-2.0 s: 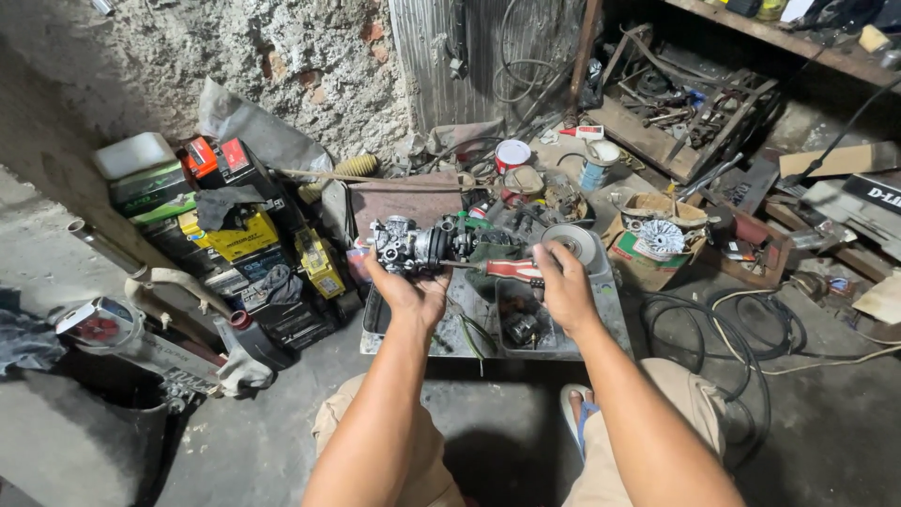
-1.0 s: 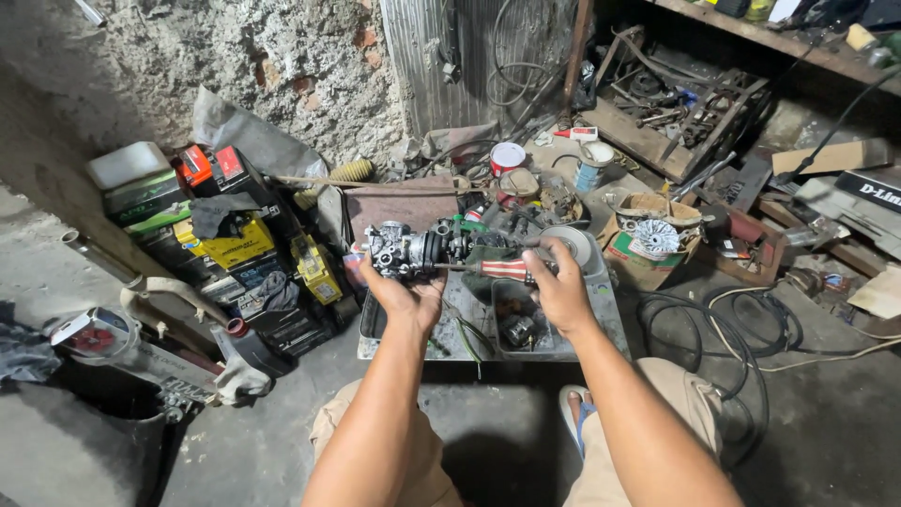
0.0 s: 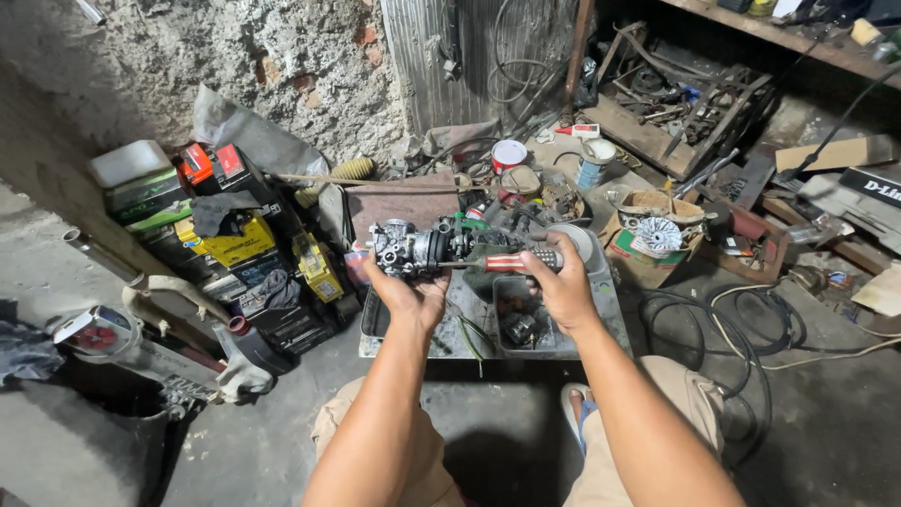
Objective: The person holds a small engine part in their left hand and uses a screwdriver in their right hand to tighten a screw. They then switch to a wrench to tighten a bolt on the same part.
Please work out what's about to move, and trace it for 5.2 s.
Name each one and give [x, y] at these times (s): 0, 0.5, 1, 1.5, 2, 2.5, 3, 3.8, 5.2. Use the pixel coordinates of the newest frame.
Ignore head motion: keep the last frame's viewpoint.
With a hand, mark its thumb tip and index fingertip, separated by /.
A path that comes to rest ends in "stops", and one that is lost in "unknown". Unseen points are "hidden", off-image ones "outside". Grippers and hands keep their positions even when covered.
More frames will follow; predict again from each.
metal carburetor body: [401, 249] [403, 247] [402, 248] [402, 250] [403, 252] [400, 249] [435, 257] stops
red and white striped screwdriver: [505, 262] [505, 265] [506, 266] [506, 266] [508, 267] [509, 243] [505, 284] [486, 295] [535, 287]
black carburetor cap: [438, 248] [438, 245] [437, 246] [437, 248] [438, 248] [435, 246] [466, 261] stops
left hand: [365, 244]/[404, 238] [366, 242]/[403, 236] [363, 244]/[403, 236] [363, 244]/[404, 236] [363, 245]/[405, 238] [359, 238]/[403, 236] [397, 241]/[437, 245] [406, 248]/[447, 252] [394, 243]/[439, 244]
right hand: [520, 251]/[533, 239] [531, 246]/[529, 255] [534, 246]/[531, 253] [537, 247]/[534, 254] [537, 247]/[535, 254] [517, 263]/[523, 243] [466, 286]/[476, 262] [474, 285]/[471, 273] [525, 300]/[535, 298]

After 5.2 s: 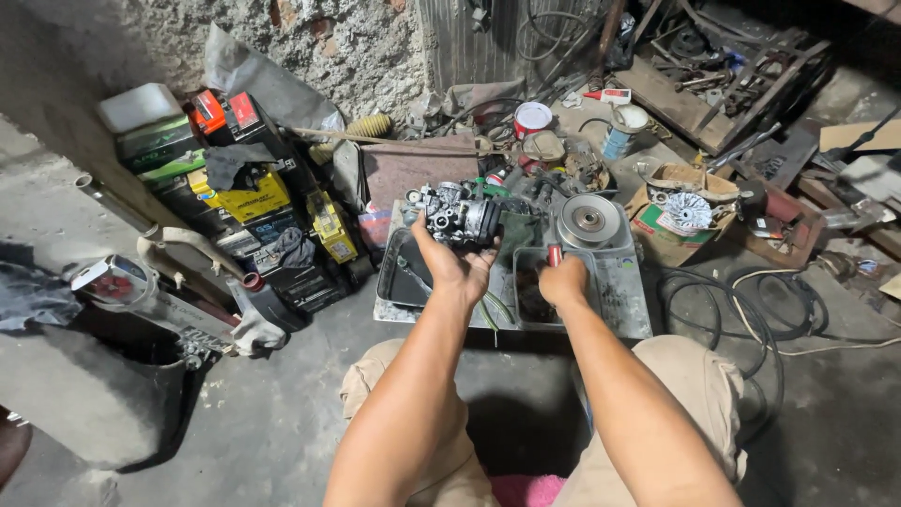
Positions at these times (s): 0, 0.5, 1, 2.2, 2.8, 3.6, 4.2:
metal carburetor body: [456, 217] [471, 218] [462, 220] [441, 215] [439, 211] [487, 214] [495, 211]
red and white striped screwdriver: [555, 255] [539, 232] [542, 229] [566, 254] [569, 260] [538, 232] [559, 230]
black carburetor cap: [490, 221] [508, 225] [517, 220] [552, 285] [557, 295] hidden hidden
carburetor slide with rubber diaphragm: hidden hidden hidden [473, 206] [466, 203] [536, 220] [550, 225]
left hand: [415, 200]/[460, 203] [433, 198]/[473, 205] [420, 200]/[469, 207] [395, 217]/[468, 209] [398, 220]/[476, 203] [441, 198]/[500, 209] [465, 199]/[510, 207]
right hand: [544, 267]/[554, 266] [490, 254]/[516, 206] [502, 240]/[526, 199] [549, 261]/[559, 264] [555, 285]/[570, 272] [516, 240]/[519, 237] [528, 230]/[530, 233]

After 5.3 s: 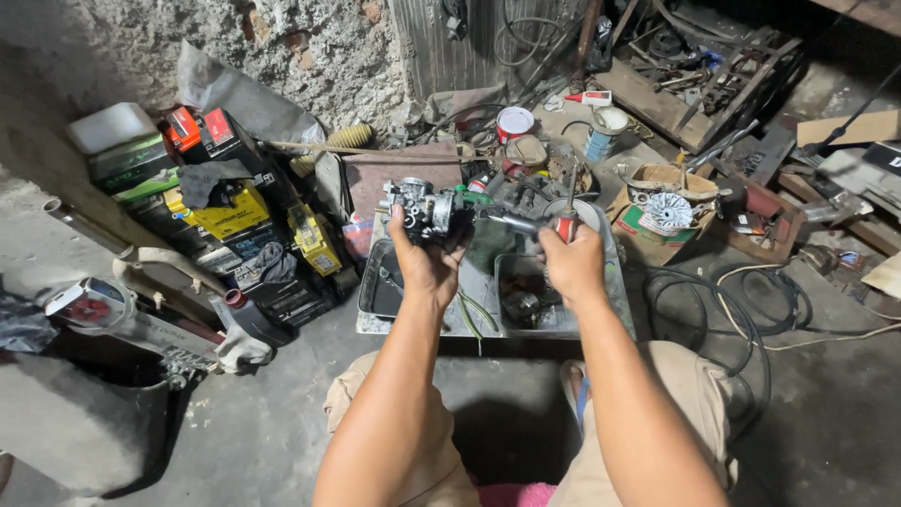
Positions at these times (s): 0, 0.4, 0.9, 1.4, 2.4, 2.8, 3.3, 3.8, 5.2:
metal carburetor body: [425, 213] [432, 212] [428, 209] [438, 213] [406, 233] [398, 198] [377, 211] [368, 215] [367, 233]
red and white striped screwdriver: [567, 223] [554, 257] [550, 277] [530, 291] stops
carburetor slide with rubber diaphragm: [521, 224] [544, 283] [511, 306] stops
left hand: [388, 201]/[430, 203] [396, 195]/[438, 204] [390, 194]/[436, 202] [419, 197]/[425, 211] [421, 271]/[368, 214] [358, 193]/[339, 203] [381, 212]/[369, 219] [377, 220]/[368, 213] [330, 208]/[351, 224]
right hand: [544, 230]/[544, 237] [545, 269]/[558, 269] [548, 287]/[558, 283] [502, 211]/[512, 192] [430, 269]/[410, 204] [408, 219]/[415, 199] [379, 242]/[380, 227] [363, 253]/[372, 230] [419, 278]/[424, 278]

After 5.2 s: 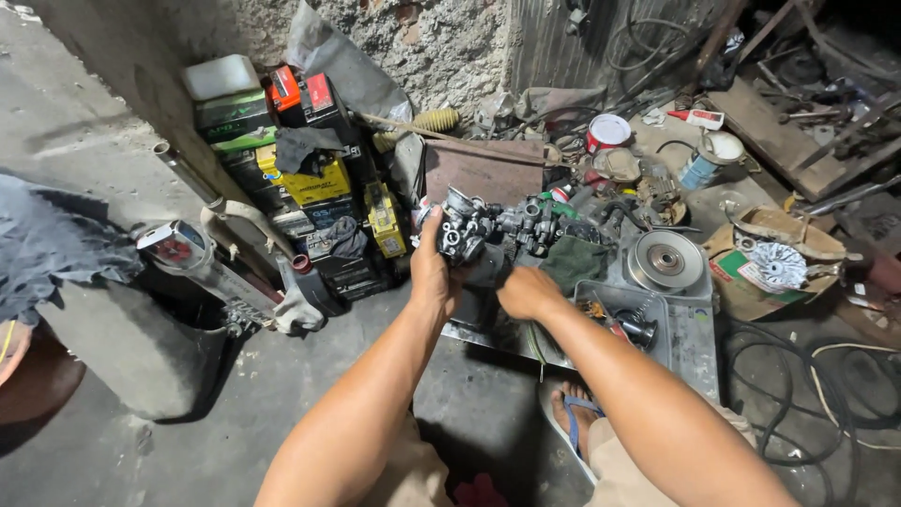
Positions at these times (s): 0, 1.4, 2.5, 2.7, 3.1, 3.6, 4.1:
metal carburetor body: [467, 232] [451, 225] [446, 220] [446, 218] [447, 221] [449, 220] [456, 220]
left hand: [438, 200]/[451, 218] [419, 203]/[440, 229] [417, 202]/[439, 228] [419, 199]/[439, 228] [417, 199]/[440, 228] [415, 201]/[439, 229] [426, 197]/[442, 228]
right hand: [503, 287]/[505, 286] [528, 246]/[528, 241] [539, 239]/[536, 239] [541, 239]/[538, 237] [538, 241]/[538, 240] [544, 238]/[542, 237] [540, 233]/[537, 234]

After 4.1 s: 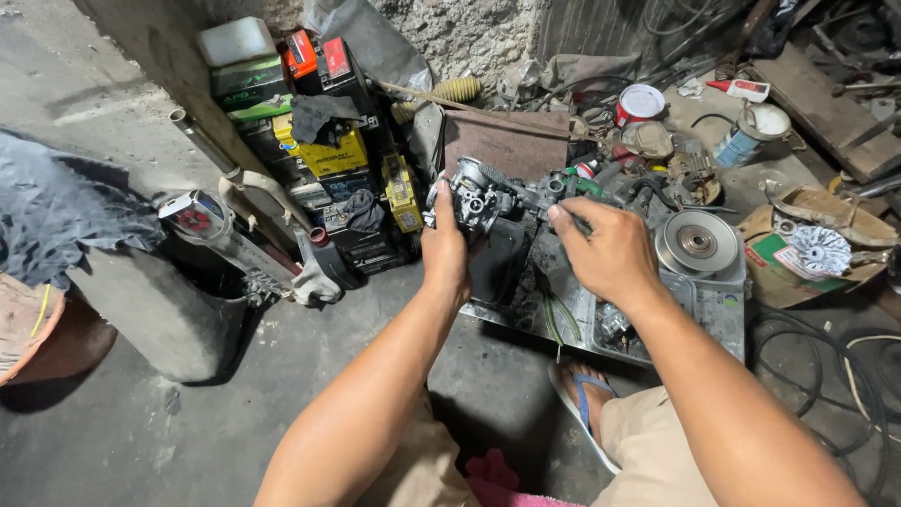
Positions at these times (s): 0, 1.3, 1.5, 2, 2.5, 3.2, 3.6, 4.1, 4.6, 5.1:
left hand: [443, 170]/[458, 204] [445, 174]/[457, 204] [455, 178]/[461, 205] [460, 180]/[461, 208] [462, 177]/[460, 206] [457, 165]/[456, 199] [460, 160]/[457, 195] [477, 168]/[462, 197] stops

